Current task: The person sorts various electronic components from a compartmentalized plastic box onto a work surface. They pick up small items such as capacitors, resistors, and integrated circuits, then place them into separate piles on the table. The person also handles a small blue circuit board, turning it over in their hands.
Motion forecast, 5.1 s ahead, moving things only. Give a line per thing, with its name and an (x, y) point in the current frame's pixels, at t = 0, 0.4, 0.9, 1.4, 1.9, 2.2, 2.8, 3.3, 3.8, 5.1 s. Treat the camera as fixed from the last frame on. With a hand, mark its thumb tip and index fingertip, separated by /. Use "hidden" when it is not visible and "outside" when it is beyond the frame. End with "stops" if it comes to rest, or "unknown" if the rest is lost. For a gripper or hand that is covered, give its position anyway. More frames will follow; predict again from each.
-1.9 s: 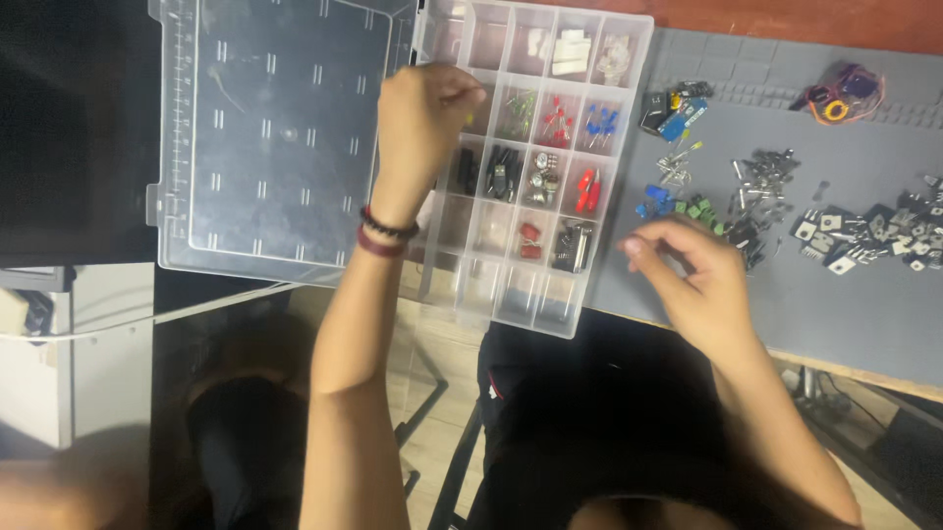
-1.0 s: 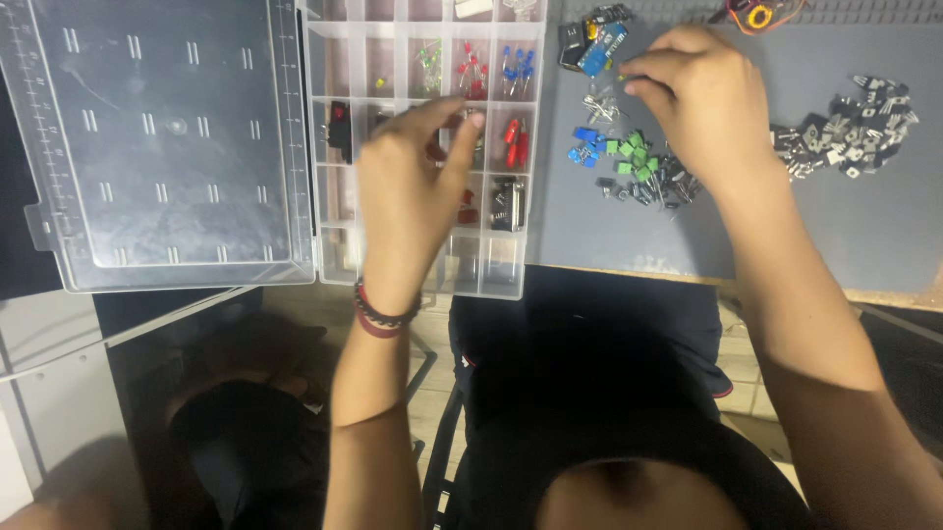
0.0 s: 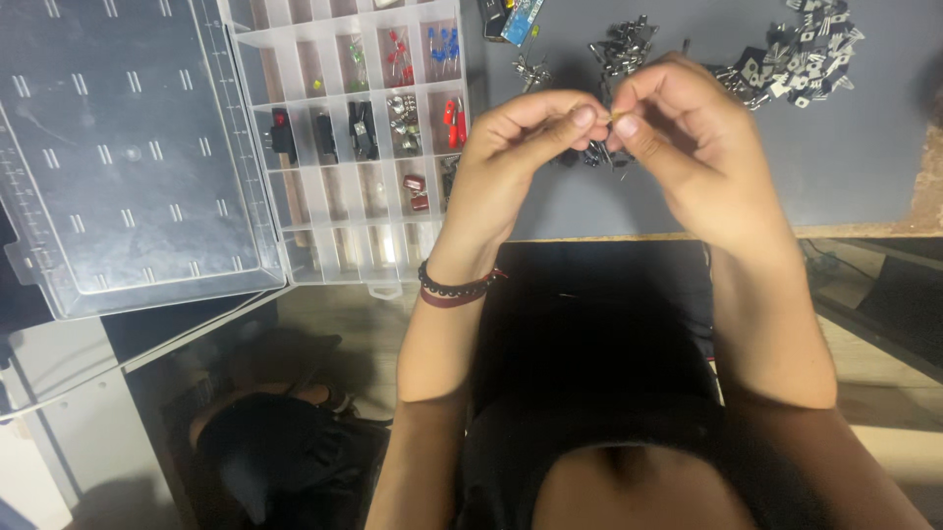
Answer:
yellow LED: (610, 119) (599, 104) (580, 121) (581, 121) (574, 125) (569, 121) (572, 129) (564, 124) (565, 130) (498, 171)
left hand: (589, 115)/(604, 111) (575, 110)/(589, 100) (558, 109)/(579, 112) (576, 125)/(587, 109) (555, 113)/(578, 115) (539, 117)/(567, 111) (566, 132)/(563, 126) (557, 135)/(560, 124) (521, 125)/(559, 122) (498, 167)/(506, 163)
right hand: (616, 115)/(617, 118) (607, 99)/(610, 98) (595, 109)/(597, 124) (593, 113)/(586, 129) (592, 115)/(584, 140) (591, 113)/(579, 145) (587, 125)/(583, 144) (583, 124)/(581, 151) (587, 122)/(578, 164) (518, 166)/(522, 193)

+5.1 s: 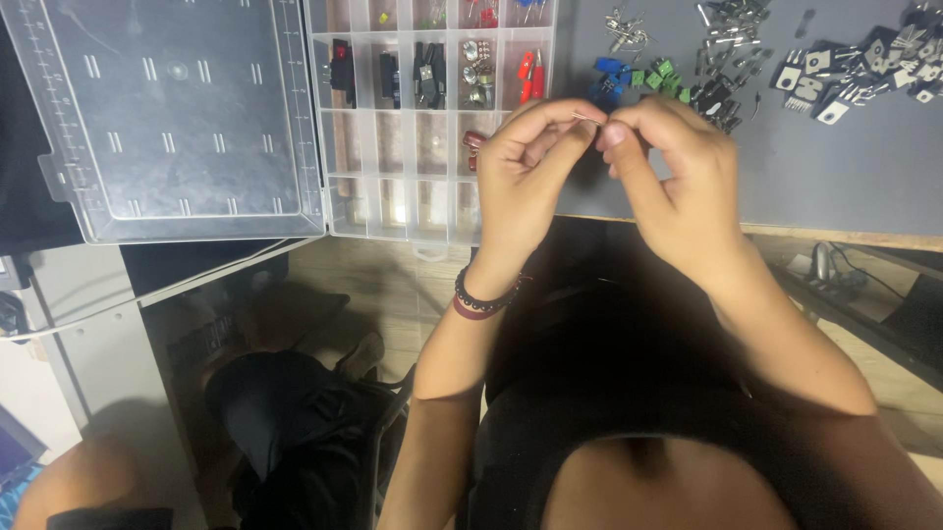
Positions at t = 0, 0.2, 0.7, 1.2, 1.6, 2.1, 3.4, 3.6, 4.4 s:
yellow LED: (601, 125) (601, 125) (617, 132) (633, 134) (645, 131) (628, 131) hidden hidden hidden
yellow LED: outside outside outside outside outside outside outside outside (663, 2)
left hand: (590, 124)/(601, 120) (587, 119)/(599, 115) (582, 124)/(600, 121) (621, 141)/(618, 131) (615, 126)/(613, 117) (609, 114)/(619, 110) outside outside (585, 61)/(580, 31)
right hand: (615, 125)/(610, 156) (615, 125)/(608, 152) (631, 128)/(618, 163) (645, 130)/(632, 165) (663, 128)/(644, 162) (648, 125)/(631, 160) (671, 59)/(669, 70) (672, 14)/outside outside

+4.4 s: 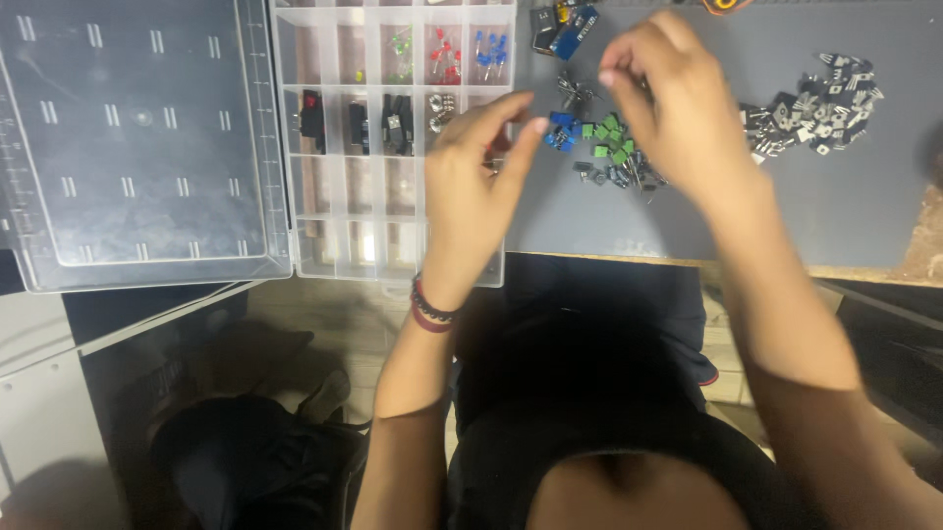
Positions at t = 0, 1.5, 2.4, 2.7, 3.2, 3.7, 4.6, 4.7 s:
yellow LED: (606, 77) (617, 159) (608, 183) (621, 169) (622, 173) (608, 173) (597, 175) (593, 175)
left hand: (541, 127)/(535, 100) (612, 147)/(621, 133) (591, 165)/(605, 163) (616, 175)/(616, 146) (614, 171)/(617, 155) (593, 162)/(597, 152) (587, 172)/(584, 164) (585, 172)/(580, 165)
right hand: (611, 74)/(613, 69) (624, 159)/(614, 179) (618, 183)/(611, 191) (632, 167)/(617, 185) (623, 175)/(615, 183) (622, 181)/(613, 181) (607, 175)/(595, 179) (602, 175)/(590, 183)

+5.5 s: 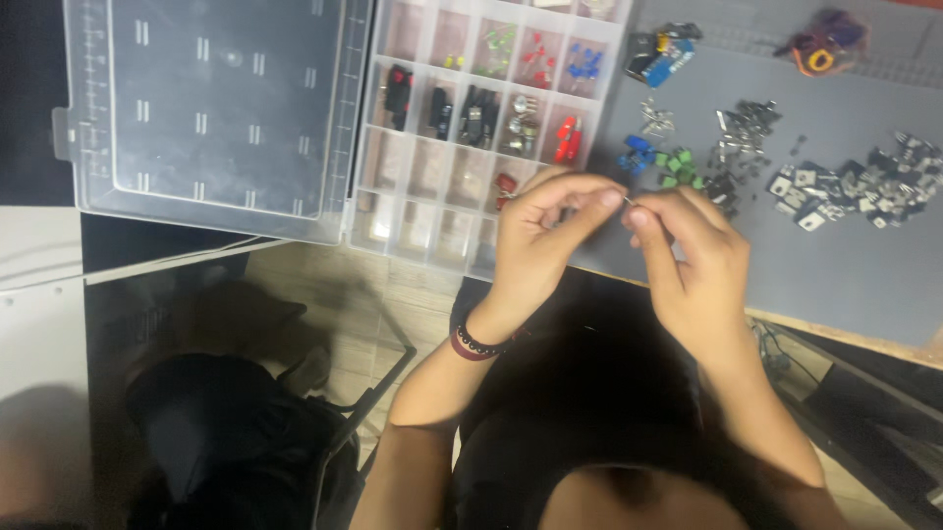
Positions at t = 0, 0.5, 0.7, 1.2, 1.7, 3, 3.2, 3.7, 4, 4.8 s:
yellow LED: (629, 202) (590, 200) (592, 198) (589, 217) (612, 220) (658, 219) (651, 222) (647, 228) (655, 215) (660, 217)
left hand: (619, 203)/(622, 188) (569, 187)/(582, 185) (569, 187)/(586, 179) (539, 176)/(559, 181) (600, 214)/(612, 205) (653, 218)/(657, 212) (648, 218)/(649, 219) (641, 218)/(652, 221) (640, 217)/(651, 213) (632, 198)/(631, 193)
right hand: (635, 207)/(620, 220) (604, 204)/(578, 218) (616, 205)/(581, 183) (605, 220)/(589, 257) (621, 227)/(606, 262) (665, 221)/(645, 246) (659, 227)/(641, 241) (656, 234)/(638, 237) (663, 223)/(639, 253) (672, 220)/(648, 252)

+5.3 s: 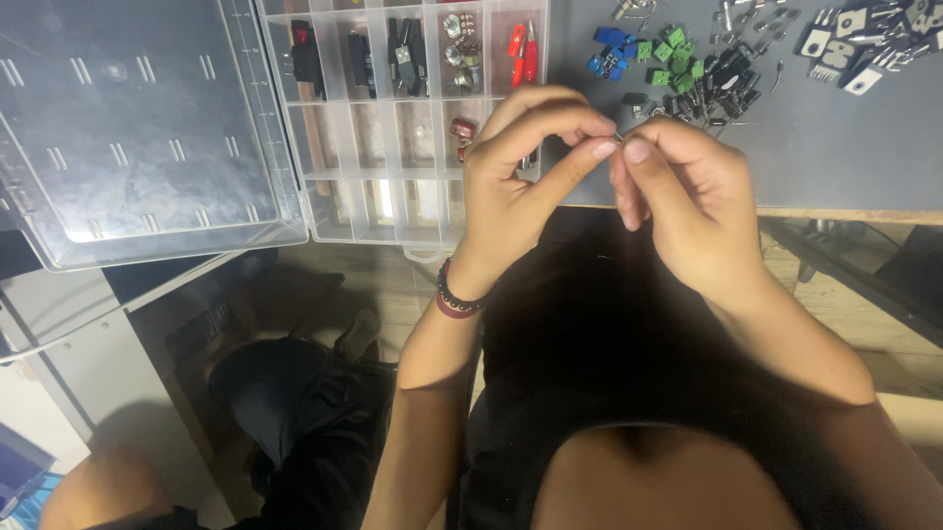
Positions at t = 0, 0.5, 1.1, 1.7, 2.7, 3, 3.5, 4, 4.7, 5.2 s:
yellow LED: (622, 141) (613, 161) (612, 167) (606, 173) (606, 175) (607, 157) (606, 160) (609, 155) (597, 156) (569, 157)
left hand: (608, 144)/(607, 129) (594, 157)/(596, 159) (593, 172)/(609, 152) (574, 161)/(601, 153) (594, 173)/(594, 165) (596, 160)/(598, 148) (585, 156)/(580, 147) (597, 157)/(599, 149) (587, 166)/(595, 146) (544, 150)/(561, 145)
right hand: (630, 140)/(619, 188) (619, 152)/(632, 207) (619, 155)/(629, 209) (609, 170)/(628, 219) (617, 166)/(616, 217) (613, 162)/(607, 165) (620, 161)/(607, 184) (615, 160)/(606, 187) (606, 161)/(600, 199) (583, 163)/(571, 185)

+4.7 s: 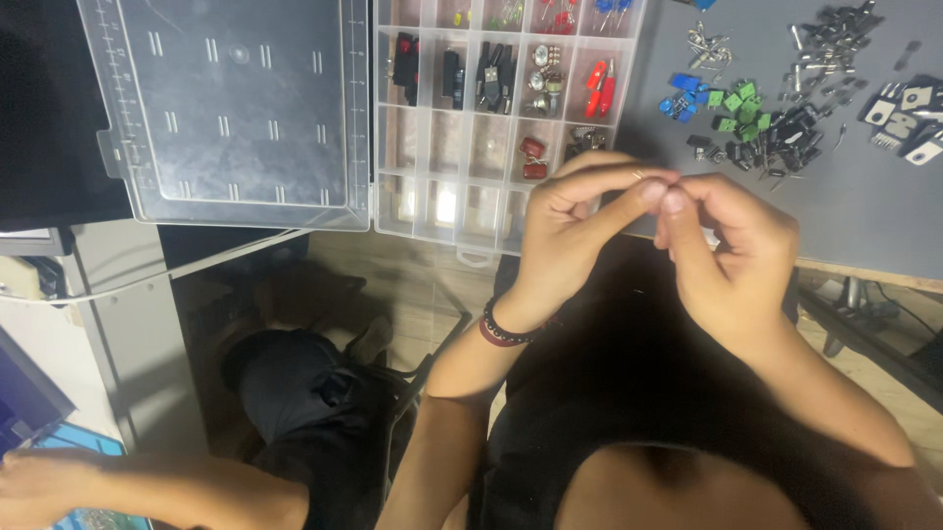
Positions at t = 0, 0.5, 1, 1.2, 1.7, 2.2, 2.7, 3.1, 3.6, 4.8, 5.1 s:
yellow LED: (667, 185) (634, 184) (668, 158) (645, 176) (535, 102) (450, 9) hidden hidden hidden outside outside
small silver metal component: hidden hidden hidden hidden hidden hidden hidden hidden hidden (746, 105) (725, 118)
left hand: (657, 193)/(668, 176) (620, 173)/(637, 170) (593, 155)/(607, 137) (637, 176)/(646, 153) (516, 86)/(520, 93) outside/(441, 6) outside/(422, 15) outside outside (738, 127)/(754, 94) (711, 135)/(731, 88)
right hand: (675, 191)/(662, 227) (654, 189)/(637, 210) (691, 170)/(668, 186) (659, 177)/(641, 194) (659, 179)/(646, 201) (846, 178)/(822, 194) (861, 183)/(833, 196) (856, 185)/(830, 201) (771, 200)/(775, 199) (744, 110)/(758, 81) (730, 124)/(740, 100)

